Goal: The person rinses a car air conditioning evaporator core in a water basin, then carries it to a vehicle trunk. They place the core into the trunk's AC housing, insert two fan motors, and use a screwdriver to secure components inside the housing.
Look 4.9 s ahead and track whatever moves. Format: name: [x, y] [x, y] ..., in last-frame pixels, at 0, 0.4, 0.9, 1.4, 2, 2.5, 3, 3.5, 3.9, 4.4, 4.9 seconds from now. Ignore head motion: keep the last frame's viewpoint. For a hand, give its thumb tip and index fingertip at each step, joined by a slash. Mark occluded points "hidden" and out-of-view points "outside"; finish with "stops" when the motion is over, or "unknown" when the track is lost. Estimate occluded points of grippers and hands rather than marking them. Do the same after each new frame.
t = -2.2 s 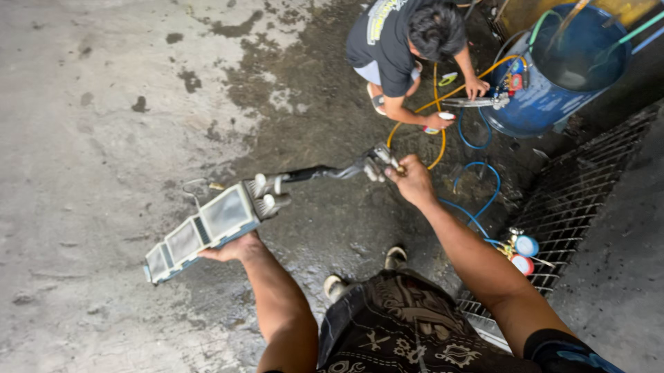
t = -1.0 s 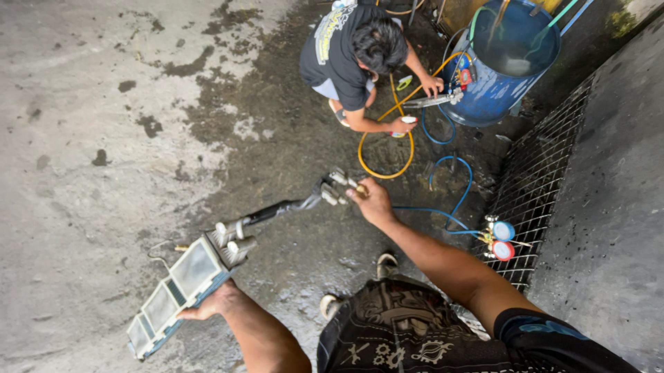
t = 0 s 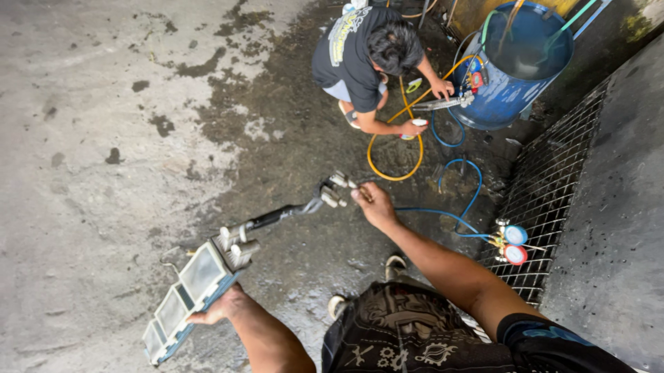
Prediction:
evaporator core with black pipes: [199, 285] [191, 289] [190, 287] [189, 286] [194, 286] [200, 287] [202, 284] [187, 274] [95, 255] [55, 236] outside
small brass fitting: [362, 191] [355, 188] [358, 192] [361, 197] [366, 203] [367, 201] [374, 209] hidden hidden hidden hidden
left hand: [182, 322]/[179, 285] [180, 324]/[178, 286] [178, 319]/[183, 286] [179, 318]/[181, 282] [183, 316]/[184, 281] [188, 315]/[187, 282] [187, 314]/[187, 282] [175, 303]/[182, 265] [65, 335]/[79, 285] outside outside
right hand: [357, 191]/[360, 190] [353, 188]/[355, 188] [357, 189]/[353, 196] [354, 201]/[361, 202] [356, 204]/[362, 201] [362, 201]/[370, 195] [360, 210]/[373, 196] [278, 249]/[257, 220] [266, 183]/[262, 165] [186, 147]/[168, 131] [65, 82]/[41, 62]

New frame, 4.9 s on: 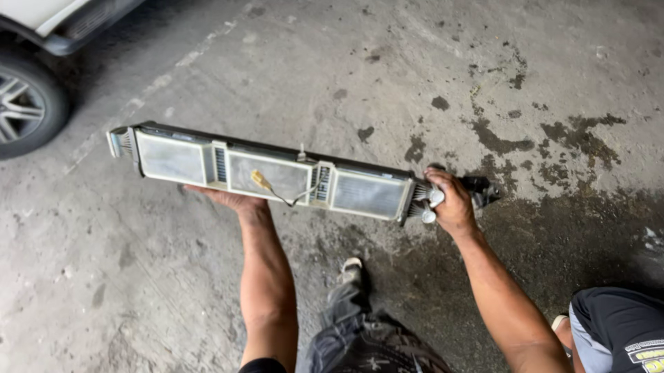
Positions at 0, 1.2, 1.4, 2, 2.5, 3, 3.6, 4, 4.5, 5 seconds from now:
evaporator core with black pipes: [275, 176] outside outside outside outside outside outside outside outside outside
left hand: [188, 194]/[202, 152] outside outside outside outside outside outside outside outside outside
right hand: [420, 193]/[430, 176] outside outside outside outside outside outside outside outside outside

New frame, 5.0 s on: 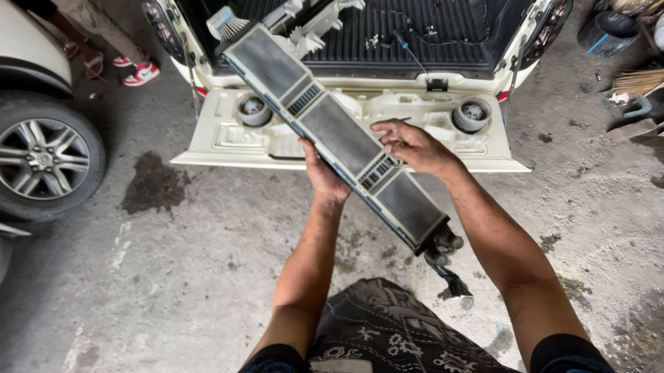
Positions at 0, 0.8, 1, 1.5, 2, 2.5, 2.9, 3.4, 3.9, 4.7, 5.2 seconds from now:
evaporator core with black pipes: [337, 140] [345, 147] [348, 149] [346, 151] [344, 146] [338, 153] [326, 158] [324, 162] [328, 164] [329, 170] [334, 171]
left hand: [300, 143]/[332, 124] [304, 145]/[337, 131] [308, 147]/[339, 133] [306, 148]/[339, 135] [307, 147]/[340, 134] [301, 154]/[335, 141] [291, 161]/[327, 146] [286, 165]/[319, 149] unknown
right hand: [385, 151]/[373, 131] [385, 179]/[381, 142] [385, 175]/[384, 140] [379, 181]/[379, 142] [378, 190]/[381, 180] [369, 191]/[368, 180] [371, 197]/[370, 197] [380, 204]/[382, 197] [384, 195]/[399, 204] [385, 194]/[386, 194] [380, 210]/[378, 205]

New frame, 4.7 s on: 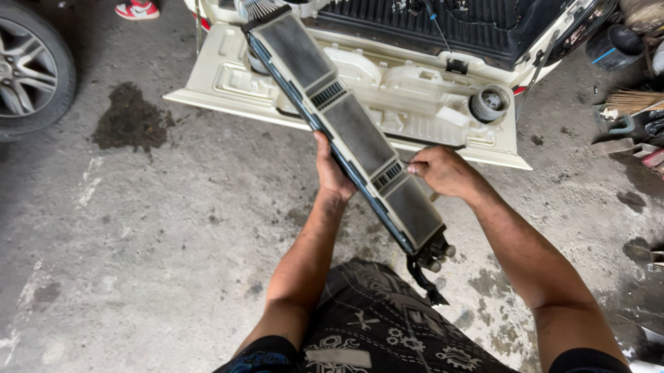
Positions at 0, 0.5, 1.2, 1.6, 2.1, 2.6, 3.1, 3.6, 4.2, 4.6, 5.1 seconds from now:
evaporator core with black pipes: [355, 136] [361, 137] [370, 134] [333, 140] [246, 161] [186, 200] [227, 150] [427, 138] [441, 129] [410, 82] [388, 88]
left hand: [314, 134]/[348, 121] [323, 136]/[357, 122] [337, 132]/[366, 120] [299, 135]/[326, 122] [128, 157]/[162, 109] [47, 235]/[67, 189] [169, 169]/[105, 128] [439, 174]/[400, 104] [405, 77]/[367, 78] [360, 61]/[335, 84] [343, 76]/[322, 100]
right hand: [410, 170]/[409, 171] [401, 186]/[400, 180] [414, 191]/[404, 172] [433, 214]/[431, 207] [390, 215]/[390, 209] [313, 180]/[317, 181] [346, 139]/[363, 157] [413, 100]/[435, 56] [478, 179]/[495, 155] [449, 103]/[456, 80] [425, 99]/[426, 83]

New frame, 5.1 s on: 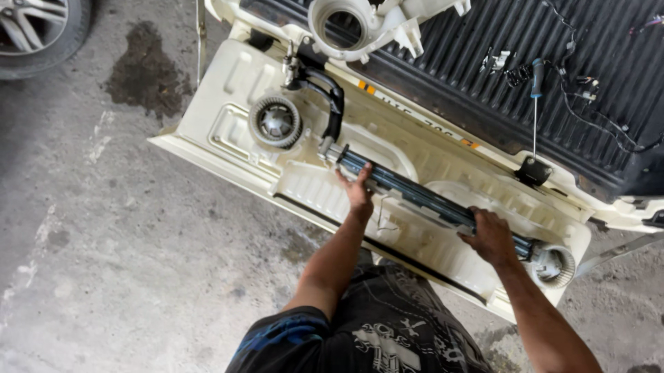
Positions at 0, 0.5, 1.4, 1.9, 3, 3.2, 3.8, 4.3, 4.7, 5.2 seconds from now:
evaporator core with black pipes: [420, 199] [429, 205] [427, 201] [424, 200] [408, 195] [409, 196] [411, 200] [415, 213] [420, 217] [430, 222]
white lower AC housing with blower fans: [405, 207] [405, 207] [405, 207] [405, 207] [405, 207] [405, 207] [405, 207] [408, 224] [414, 232] [417, 230]
left hand: [368, 169]/[339, 172] [357, 186]/[334, 172] [329, 137]/[311, 139] [327, 137]/[309, 139] [318, 137]/[311, 128] [321, 139]/[316, 129] [326, 150]/[317, 133] [328, 172]/[322, 153] [335, 178]/[330, 163] [341, 179]/[317, 162]
right hand: [459, 236]/[472, 211] [464, 244]/[484, 212] [509, 228]/[510, 234] [502, 226]/[508, 242] [476, 230]/[492, 229] [480, 231]/[498, 230] [487, 235]/[503, 231] [490, 239]/[510, 240] [492, 241]/[508, 238] [511, 257]/[524, 254]

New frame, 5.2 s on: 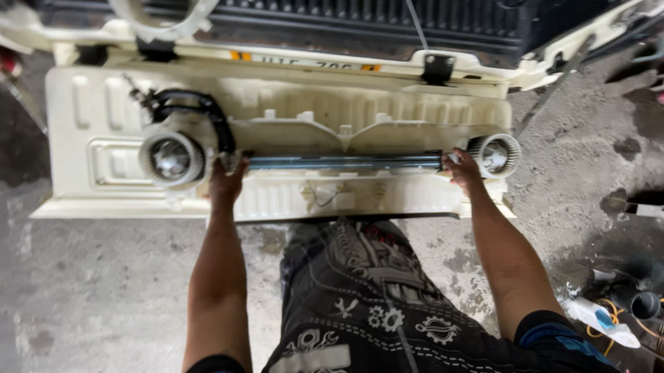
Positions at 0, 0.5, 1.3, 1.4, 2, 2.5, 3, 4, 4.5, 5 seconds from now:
white upper AC housing cover: [166, 15] [166, 15] [166, 15] [166, 15] [166, 15] [166, 15] [166, 15] hidden hidden outside
left hand: [250, 160]/[221, 155] [259, 167]/[228, 164] [310, 187]/[306, 184] [310, 182]/[306, 180] [307, 169]/[294, 158] [302, 173]/[291, 161] [274, 124]/[261, 116] unknown
right hand: [440, 156]/[454, 147] [437, 153]/[451, 146] [432, 200]/[441, 191] [426, 203]/[433, 195] [382, 202]/[390, 195] [395, 192]/[401, 187] [377, 161]/[380, 156] [376, 209]/[384, 198] [392, 352]/[399, 339] [325, 317]/[326, 302]

